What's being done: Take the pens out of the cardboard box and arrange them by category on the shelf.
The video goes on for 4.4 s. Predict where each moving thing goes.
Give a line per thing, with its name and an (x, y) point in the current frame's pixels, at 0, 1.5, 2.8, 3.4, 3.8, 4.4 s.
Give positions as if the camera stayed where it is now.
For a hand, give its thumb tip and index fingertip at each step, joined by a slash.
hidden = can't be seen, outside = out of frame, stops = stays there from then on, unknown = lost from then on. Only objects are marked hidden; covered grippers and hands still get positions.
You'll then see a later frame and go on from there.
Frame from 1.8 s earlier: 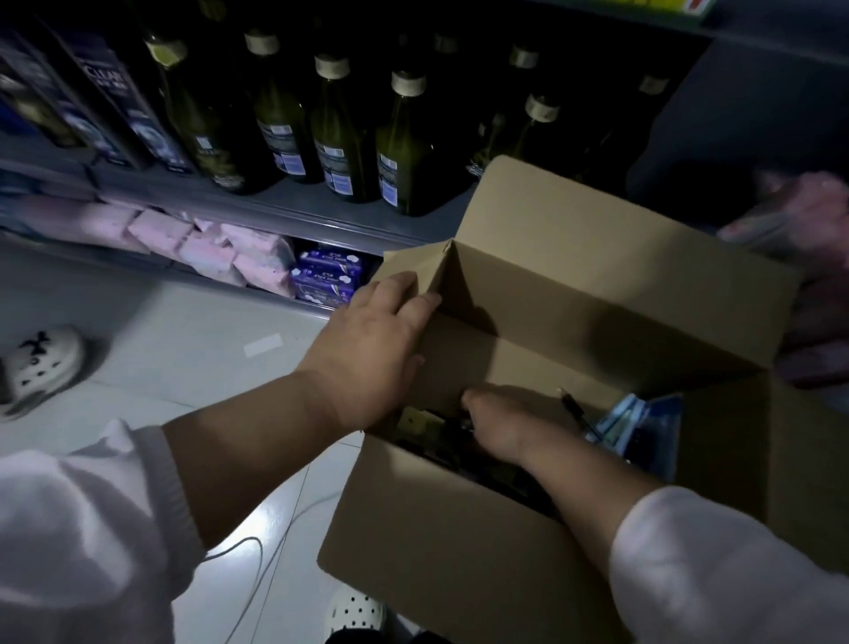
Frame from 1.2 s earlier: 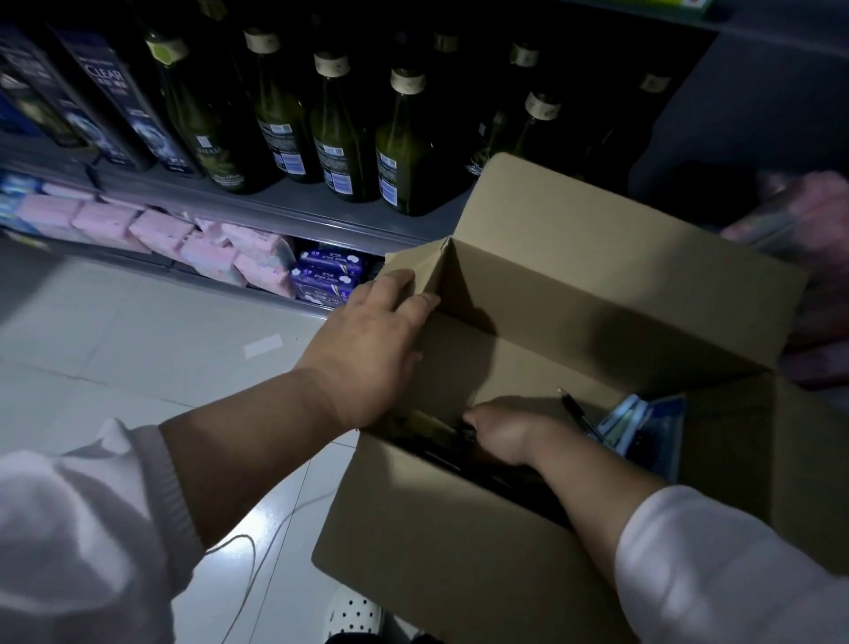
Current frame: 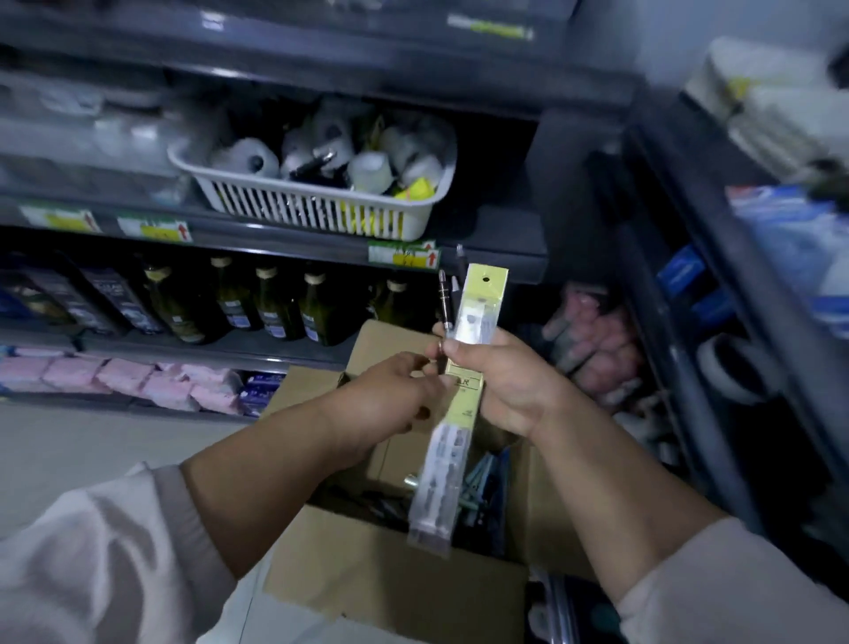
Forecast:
clear ruler in yellow-labelled sleeve: (458, 405) hidden outside outside outside outside

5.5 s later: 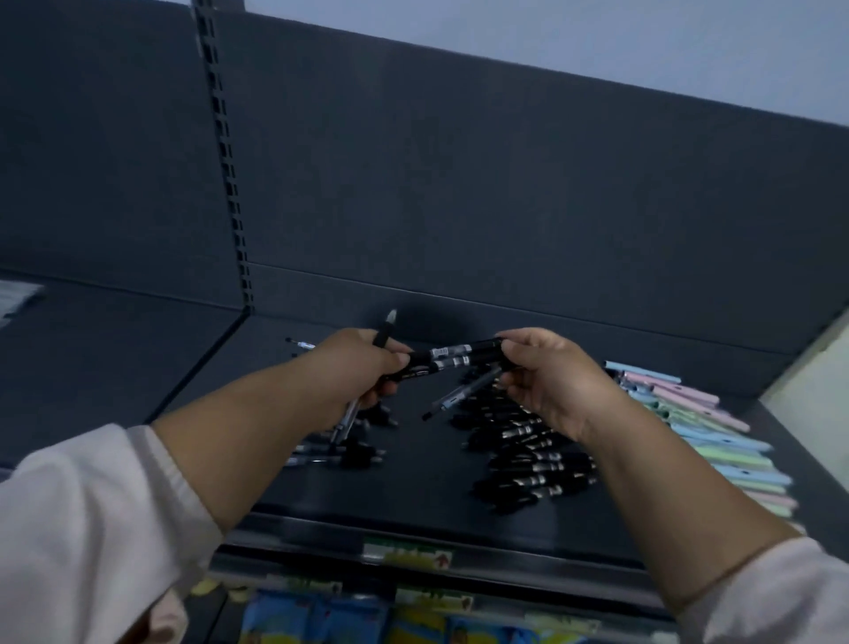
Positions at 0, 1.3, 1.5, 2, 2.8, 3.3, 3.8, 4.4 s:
left hand: (400, 357)/(411, 354) (539, 310)/(525, 324) (563, 350)/(562, 355) (469, 339)/(482, 347) (292, 370)/(292, 381) (125, 425)/(125, 421) outside unknown
right hand: (499, 346)/(492, 337) (612, 373)/(629, 380) (598, 393)/(615, 400) (568, 369)/(583, 377) (360, 373)/(364, 370) (277, 384)/(286, 380) outside outside

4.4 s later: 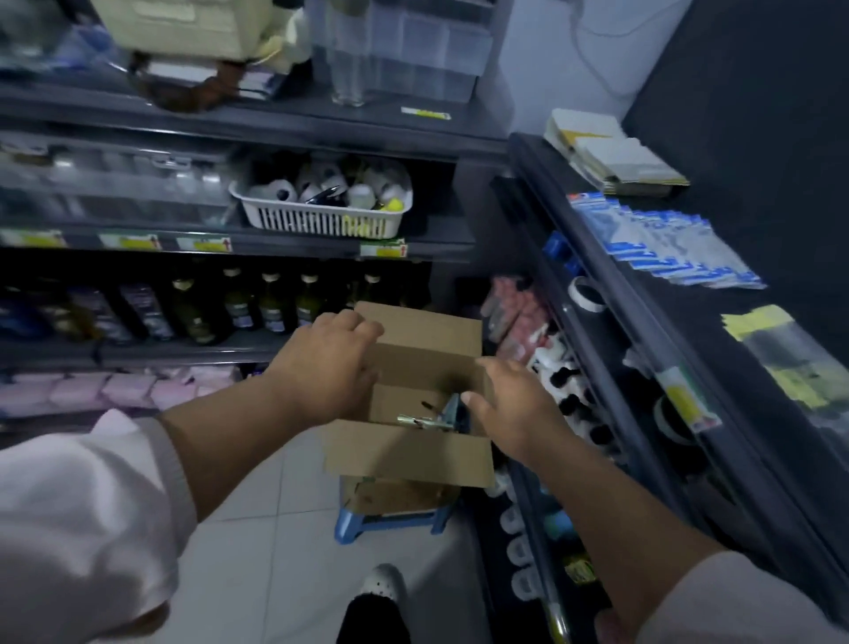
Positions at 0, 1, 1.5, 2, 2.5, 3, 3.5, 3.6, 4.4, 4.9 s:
left hand: (385, 365)/(385, 318) (350, 381)/(347, 356) (349, 380)/(350, 358) (349, 382)/(348, 360) (365, 360)/(360, 330) (439, 308)/(414, 296) (474, 255)/(476, 261) (481, 247)/(485, 260) (815, 446)/(825, 468) unknown
right hand: (464, 386)/(476, 353) (386, 431)/(385, 420) (387, 447)/(388, 445) (390, 443)/(384, 442) (394, 396)/(392, 393) (435, 281)/(435, 274) (486, 230)/(480, 223) (505, 228)/(495, 222) (831, 471)/(842, 437) unknown

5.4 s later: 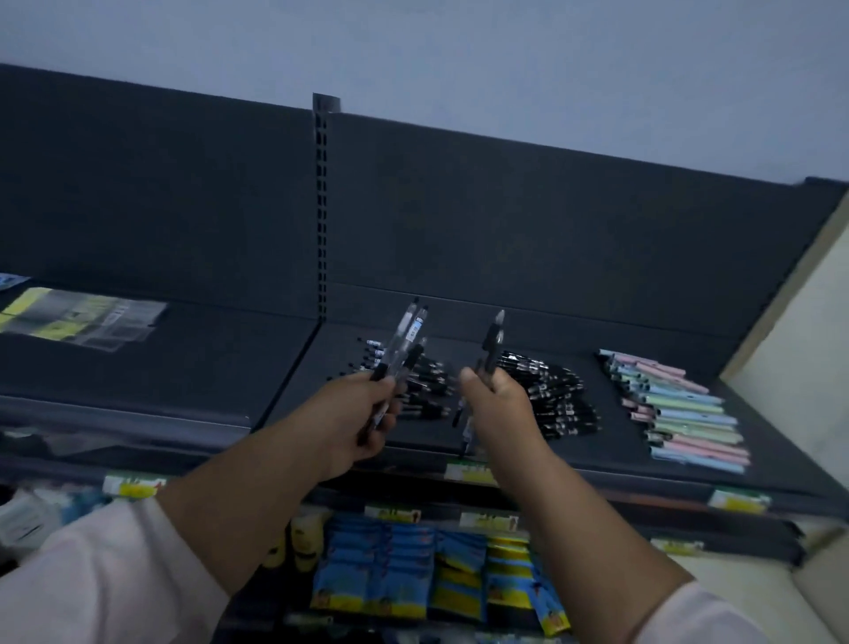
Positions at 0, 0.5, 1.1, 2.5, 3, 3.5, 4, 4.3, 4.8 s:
left hand: (390, 380)/(406, 389) (397, 344)/(406, 346) (386, 335)/(394, 338) (395, 341)/(400, 347) (421, 340)/(414, 334) (387, 368)/(394, 363) (401, 384)/(394, 340) (404, 385)/(390, 343) (391, 384)/(369, 341)
right hand: (464, 369)/(454, 381) (429, 320)/(439, 335) (430, 335)/(420, 333) (411, 316)/(411, 315) (409, 314)/(395, 321) (435, 336)/(442, 328) (423, 374)/(417, 354) (423, 386)/(417, 360) (409, 376)/(401, 351)

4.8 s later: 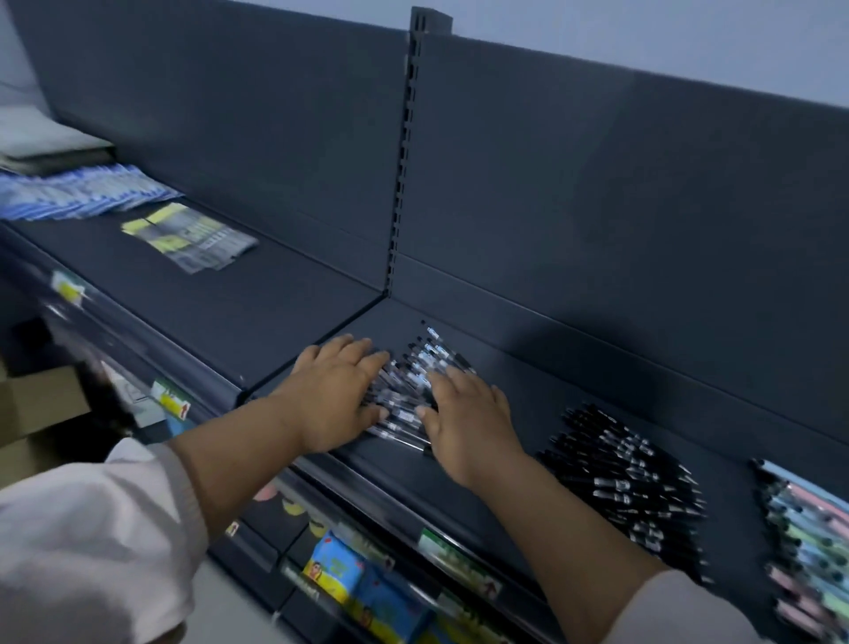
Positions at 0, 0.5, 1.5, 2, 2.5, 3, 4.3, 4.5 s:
left hand: (391, 403)/(390, 338) (91, 402)/(88, 325) outside outside outside outside outside outside
right hand: (421, 400)/(431, 363) (137, 387)/(170, 332) outside outside outside/(10, 438) outside/(23, 441) outside outside

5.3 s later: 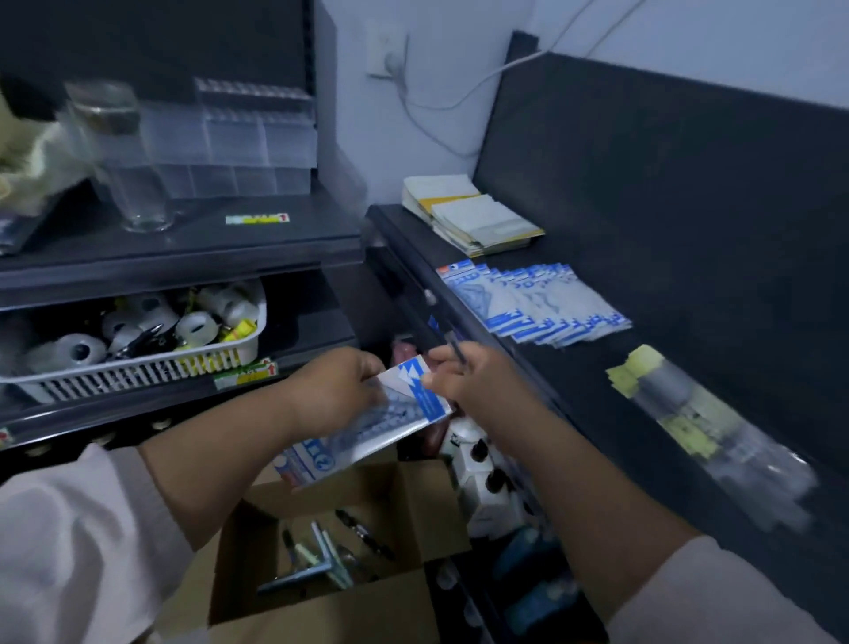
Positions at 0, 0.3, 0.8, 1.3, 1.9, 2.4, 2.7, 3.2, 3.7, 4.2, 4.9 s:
left hand: (387, 394)/(386, 406) (439, 352)/(434, 301) (393, 374)/(372, 325) (378, 388)/(359, 368) (284, 481)/(291, 496) (281, 534)/(289, 543) (280, 533)/(287, 545) (289, 508)/(296, 519) (379, 440)/(384, 453) (535, 492)/(534, 500) outside
right hand: (421, 376)/(424, 360) (488, 365)/(485, 359) (526, 310)/(529, 306) (447, 329)/(453, 343) (317, 519)/(325, 504) (320, 563)/(356, 516) (312, 573)/(325, 551) (328, 513)/(326, 511) (398, 402)/(394, 400) (560, 415)/(557, 417) unknown

